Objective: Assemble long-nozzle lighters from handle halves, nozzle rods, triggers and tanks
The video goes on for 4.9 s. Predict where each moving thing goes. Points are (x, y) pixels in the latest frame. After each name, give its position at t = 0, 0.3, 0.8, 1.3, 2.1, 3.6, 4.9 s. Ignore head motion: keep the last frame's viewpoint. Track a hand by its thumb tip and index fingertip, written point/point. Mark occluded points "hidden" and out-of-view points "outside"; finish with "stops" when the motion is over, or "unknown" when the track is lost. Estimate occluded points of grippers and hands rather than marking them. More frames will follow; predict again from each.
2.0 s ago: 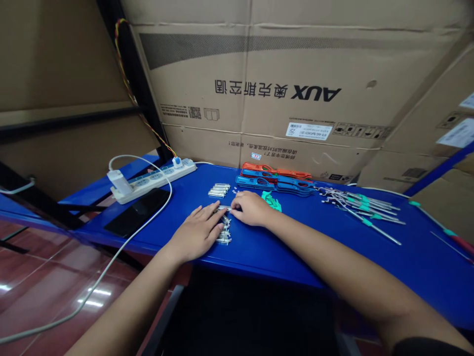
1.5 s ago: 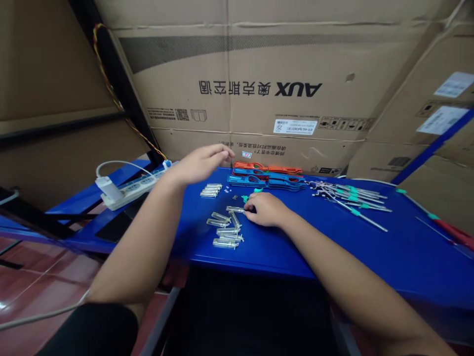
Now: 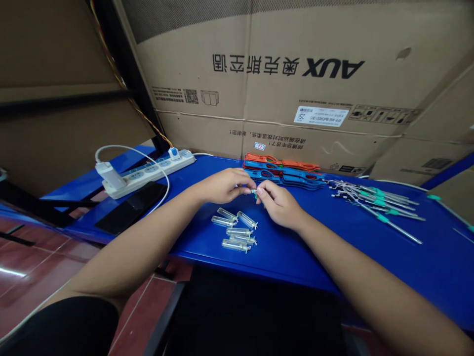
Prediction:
clear lighter tank: (247, 190) (249, 188) (220, 182) hidden hidden hidden hidden
clear lighter tank: (247, 220) (247, 220) (247, 220) (247, 220) (249, 194) (216, 178) hidden
left hand: (251, 192)/(255, 194) (254, 191)/(258, 194) (226, 187)/(229, 185) (216, 197)/(221, 194) (252, 201)/(252, 194) (226, 184)/(226, 180) (223, 204)/(226, 201)
right hand: (258, 190)/(258, 197) (261, 189)/(262, 198) (245, 173)/(247, 179) (242, 189)/(245, 191) (261, 185)/(262, 200) (252, 179)/(254, 186) (241, 189)/(238, 185)

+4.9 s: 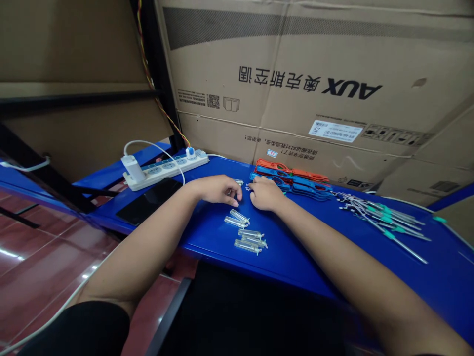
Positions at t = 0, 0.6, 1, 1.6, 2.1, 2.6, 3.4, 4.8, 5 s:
clear lighter tank: (239, 216) (242, 210) (250, 195) (251, 191) (248, 192) (229, 194) hidden hidden hidden
clear lighter tank: (234, 222) (234, 222) (234, 222) (234, 222) (234, 222) (234, 222) (236, 219) (236, 199) (230, 193)
left hand: (236, 205)/(239, 202) (245, 215)/(247, 210) (254, 199)/(252, 194) (258, 199)/(261, 199) (254, 202)/(259, 199) (235, 209)/(236, 201) (239, 227)/(242, 221) (240, 214)/(249, 210) (235, 206)/(241, 202)
right hand: (252, 193)/(249, 189) (259, 209)/(262, 214) (260, 189)/(259, 200) (261, 190)/(260, 200) (257, 196)/(259, 203) (255, 185)/(257, 192) (250, 217)/(252, 221) (253, 207)/(255, 212) (261, 187)/(262, 193)

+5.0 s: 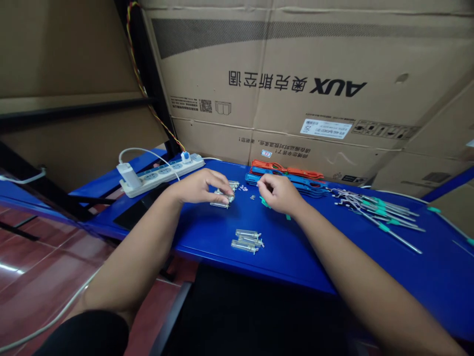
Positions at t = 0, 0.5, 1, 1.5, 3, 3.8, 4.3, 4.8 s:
clear lighter tank: (223, 195) (221, 211) (223, 207) stops
clear lighter tank: (247, 232) (247, 232) (247, 232) (247, 232) (250, 216) (261, 191) (259, 197) (220, 222)
left hand: (229, 208)/(235, 203) (225, 218)/(223, 213) (233, 180)/(228, 176) (242, 189)/(236, 179) (250, 193)/(254, 193) (267, 202)/(261, 199) (266, 205)/(267, 199) (230, 226)/(232, 219)
right hand: (256, 187)/(256, 193) (244, 188)/(249, 190) (271, 189)/(270, 180) (270, 192)/(268, 182) (263, 217)/(262, 220) (266, 190)/(268, 201) (268, 192)/(272, 205) (246, 199)/(249, 205)

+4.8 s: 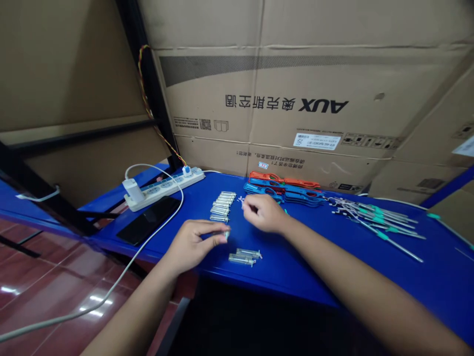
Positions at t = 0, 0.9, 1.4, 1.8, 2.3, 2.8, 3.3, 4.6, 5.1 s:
clear lighter tank: (218, 232) (217, 222) stops
clear lighter tank: (248, 253) (252, 246) (252, 224) (251, 228) (235, 237) (215, 225) stops
clear lighter tank: (241, 260) (241, 260) (241, 260) (241, 260) (241, 260) (241, 260) (247, 240) (239, 244) (220, 232)
left hand: (228, 237)/(230, 230) (256, 246)/(258, 246) (250, 227)/(258, 221) (253, 231)/(260, 224) (239, 239)/(246, 234) (221, 228)/(226, 219) (246, 242)/(249, 239) (242, 244)/(249, 243) (223, 233)/(230, 226)
right hand: (244, 209)/(247, 216) (267, 250)/(267, 246) (262, 218)/(262, 231) (260, 224)/(264, 236) (259, 213)/(264, 222) (246, 202)/(244, 198) (256, 239)/(258, 246) (261, 228)/(263, 229) (242, 199)/(242, 200)

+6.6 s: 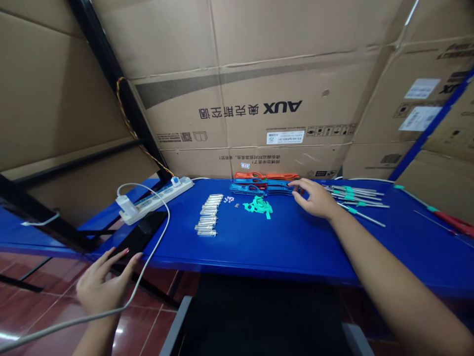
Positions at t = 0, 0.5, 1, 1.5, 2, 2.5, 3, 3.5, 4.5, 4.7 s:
right hand: (294, 193)/(288, 187) (293, 194)/(287, 188) (291, 196)/(285, 192) (291, 196)/(285, 193) (289, 201)/(283, 198) (289, 202)/(283, 200) (289, 201)/(284, 200) (295, 185)/(295, 188) (297, 188)/(300, 195) (295, 189)/(299, 195)

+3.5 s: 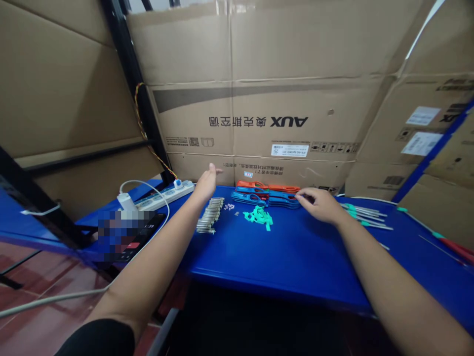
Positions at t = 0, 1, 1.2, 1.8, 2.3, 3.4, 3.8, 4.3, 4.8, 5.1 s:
left hand: (214, 164)/(224, 172) (186, 178)/(204, 174) (189, 176)/(207, 173) (225, 195)/(224, 196) (224, 193)/(224, 194) (236, 199)/(236, 195) (238, 199)/(237, 196) (240, 197)/(237, 195) (241, 199)/(238, 194) (244, 200)/(241, 194)
right hand: (298, 196)/(297, 199) (299, 200)/(301, 207) (297, 201)/(300, 208) (298, 202)/(300, 208) (298, 202)/(299, 207) (327, 196)/(327, 199) (325, 197)/(324, 200) (322, 199)/(322, 202) (320, 201)/(320, 203) (320, 201)/(318, 203)

